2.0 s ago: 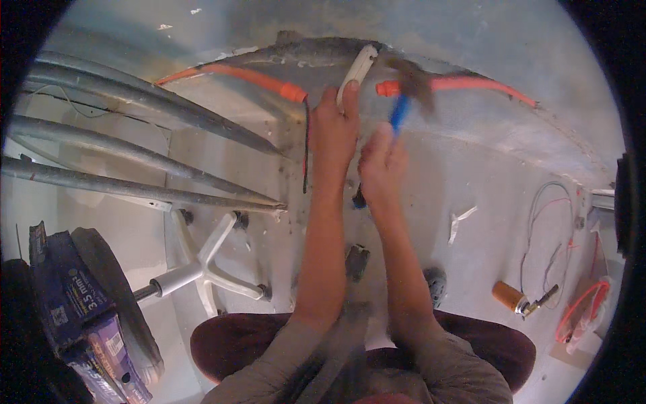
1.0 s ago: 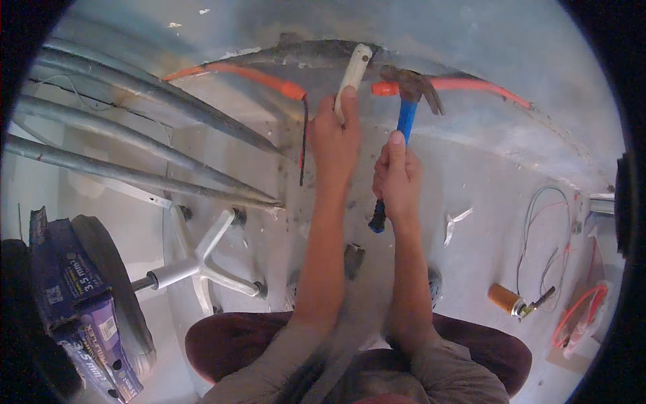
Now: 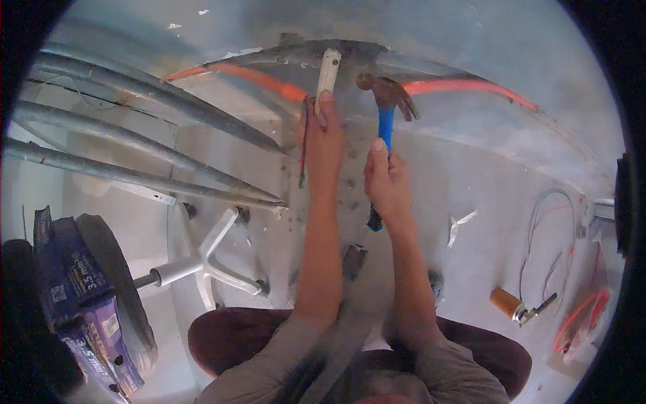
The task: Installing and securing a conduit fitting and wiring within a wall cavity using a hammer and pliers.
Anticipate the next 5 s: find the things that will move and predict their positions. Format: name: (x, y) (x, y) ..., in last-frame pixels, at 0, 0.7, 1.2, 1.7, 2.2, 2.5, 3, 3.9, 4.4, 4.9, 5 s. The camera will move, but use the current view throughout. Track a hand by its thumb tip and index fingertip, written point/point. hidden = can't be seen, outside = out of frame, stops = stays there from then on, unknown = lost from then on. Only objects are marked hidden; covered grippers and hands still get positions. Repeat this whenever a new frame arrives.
claw hammer with blue handle: (386, 123) (356, 117) (344, 125) (390, 122) (377, 110) (379, 107) (382, 115) (394, 121) (374, 110) (392, 120) (398, 122)
left hand: (330, 95)/(315, 100) (325, 96)/(320, 106) (316, 91)/(319, 102) (330, 94)/(326, 108) (326, 90)/(321, 104) (318, 91)/(312, 107) (339, 97)/(325, 102) (327, 94)/(318, 103) (321, 90)/(317, 106) (330, 100)/(312, 105) (337, 99)/(318, 100)
right hand: (374, 142)/(372, 170) (349, 136)/(344, 158) (341, 142)/(339, 167) (369, 137)/(361, 163) (370, 126)/(364, 158) (363, 122)/(354, 154) (368, 132)/(365, 159) (364, 130)/(358, 157) (362, 126)/(354, 155) (383, 134)/(371, 164) (387, 136)/(375, 166)

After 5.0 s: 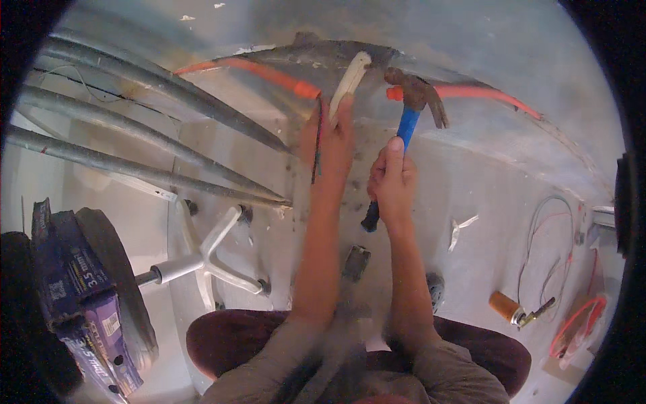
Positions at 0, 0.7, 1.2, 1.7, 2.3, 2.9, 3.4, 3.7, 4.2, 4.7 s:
claw hammer with blue handle: (408, 124) (395, 127) (399, 128) (402, 127) (412, 135) (381, 126) (401, 129) (399, 115) (436, 131) (421, 127)
white metal bar used as chisel: (349, 82) (336, 85) (355, 83) (344, 80) (379, 83) (377, 76) (378, 82) (380, 78) (366, 93) (376, 81)
left hand: (348, 99)/(328, 99) (337, 103)/(324, 106) (357, 100)/(340, 96) (343, 100)/(327, 101) (370, 98)/(372, 110) (362, 104)/(372, 106) (369, 96)/(375, 114) (374, 96)/(372, 114) (367, 109)/(361, 116) (373, 95)/(360, 108)
right hand: (397, 137)/(384, 167) (388, 144)/(378, 173) (389, 144)/(378, 175) (389, 146)/(378, 174) (394, 151)/(390, 164) (375, 144)/(385, 152) (386, 136)/(391, 141) (391, 134)/(394, 141) (415, 143)/(406, 160) (396, 135)/(393, 154)

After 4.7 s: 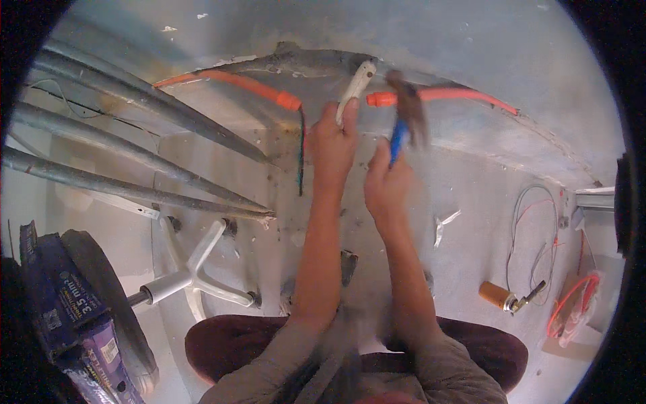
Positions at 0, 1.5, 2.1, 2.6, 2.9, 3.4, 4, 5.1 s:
claw hammer with blue handle: (400, 131) (407, 128) (401, 143) (404, 142) (414, 144) (387, 136) (356, 123) (382, 102)
white metal bar used as chisel: (354, 89) (350, 90) (356, 91) (357, 87) (363, 86) (347, 100) (348, 86) (361, 93)
left hand: (352, 103)/(339, 116) (352, 101)/(339, 108) (354, 105)/(345, 111) (353, 98)/(346, 107) (355, 99)/(345, 109) (347, 114)/(342, 121) (345, 100)/(360, 110) (356, 96)/(367, 110)
right hand: (376, 141)/(373, 159) (380, 140)/(369, 160) (386, 159)/(380, 177) (381, 144)/(375, 162) (385, 140)/(375, 151) (374, 156)/(376, 174) (373, 148)/(386, 147) (387, 134)/(403, 129)

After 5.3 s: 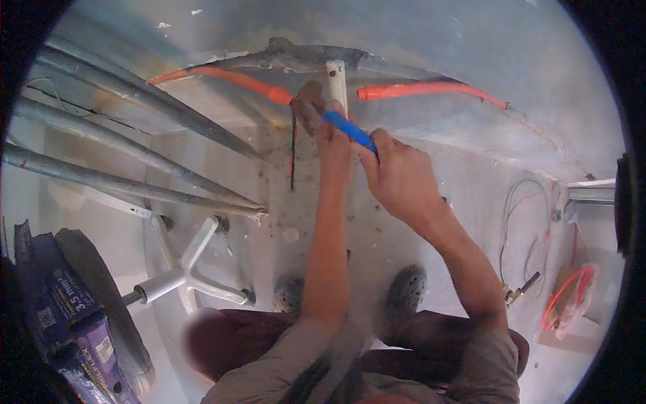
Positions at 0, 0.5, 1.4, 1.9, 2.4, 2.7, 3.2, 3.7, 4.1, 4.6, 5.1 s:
claw hammer with blue handle: (347, 127) (401, 122) (395, 119) (412, 139) (403, 138) (415, 140) (393, 112) (413, 130) (406, 132) (382, 133) (381, 134)
white metal bar used as chisel: (338, 89) (350, 80) (353, 77) (352, 81) (355, 84) (356, 85) (351, 81) (351, 93) (316, 99) (330, 81) (325, 79)
left hand: (339, 107)/(349, 117) (349, 90)/(343, 102) (351, 88)/(344, 106) (355, 93)/(348, 109) (352, 100)/(342, 114) (355, 98)/(344, 113) (351, 94)/(339, 109) (354, 107)/(339, 121) (326, 111)/(309, 115) (332, 95)/(319, 104) (331, 94)/(311, 98)
right hand: (368, 147)/(383, 147) (386, 142)/(378, 156) (371, 130)/(372, 141) (399, 159)/(388, 180) (391, 157)/(383, 178) (394, 153)/(384, 165) (382, 135)/(373, 157) (400, 145)/(390, 167) (394, 150)/(385, 173) (375, 153)/(368, 177) (373, 157)/(366, 178)

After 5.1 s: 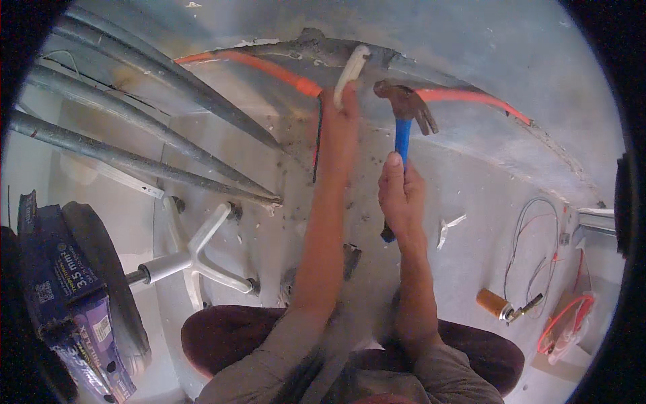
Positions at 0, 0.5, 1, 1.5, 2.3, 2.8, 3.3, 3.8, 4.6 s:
claw hammer with blue handle: (403, 135) (392, 145) (393, 152) (393, 112) (380, 83) (391, 86) (367, 97) (385, 85) (383, 125)
white metal bar used as chisel: (349, 74) (354, 154) (380, 117) (377, 74) (382, 71) (383, 73) (372, 75) (383, 73) (373, 87)
left hand: (355, 89)/(334, 92) (352, 160)/(337, 161) (368, 137)/(370, 143) (373, 92)/(393, 108) (391, 87)/(402, 97) (382, 86)/(396, 98) (377, 93)/(393, 104) (384, 91)/(394, 103) (372, 99)/(387, 119)
right hand: (392, 157)/(383, 179) (390, 158)/(388, 175) (390, 170)/(405, 174) (410, 140)/(429, 139) (397, 110)/(419, 105) (402, 112)/(424, 109) (389, 122)/(415, 123) (390, 114)/(412, 109) (401, 143)/(423, 145)

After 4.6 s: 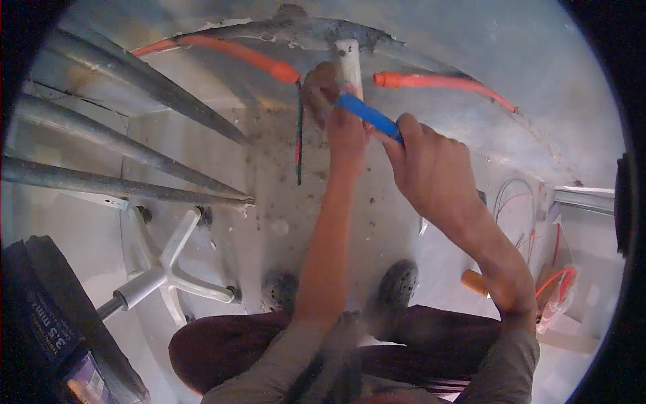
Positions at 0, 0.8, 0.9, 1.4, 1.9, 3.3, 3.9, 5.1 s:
claw hammer with blue handle: (367, 114) (391, 101) (407, 88) (393, 110) (413, 98) (426, 129) (439, 101) (402, 209)
white metal bar used as chisel: (350, 73) (358, 55) (362, 73) (359, 55) (363, 61) (365, 63) (353, 76) (289, 92)
left hand: (349, 86)/(365, 107) (359, 89)/(358, 88) (360, 87)/(364, 89) (348, 84)/(347, 81) (363, 79)/(360, 86) (360, 81)/(357, 88) (353, 91)/(332, 101) (305, 112)/(281, 117)
right hand: (389, 134)/(413, 136) (403, 124)/(423, 127) (410, 113)/(428, 117) (401, 130)/(417, 132) (407, 123)/(420, 123) (412, 138)/(422, 136) (436, 124)/(441, 142) (408, 223)/(414, 225)

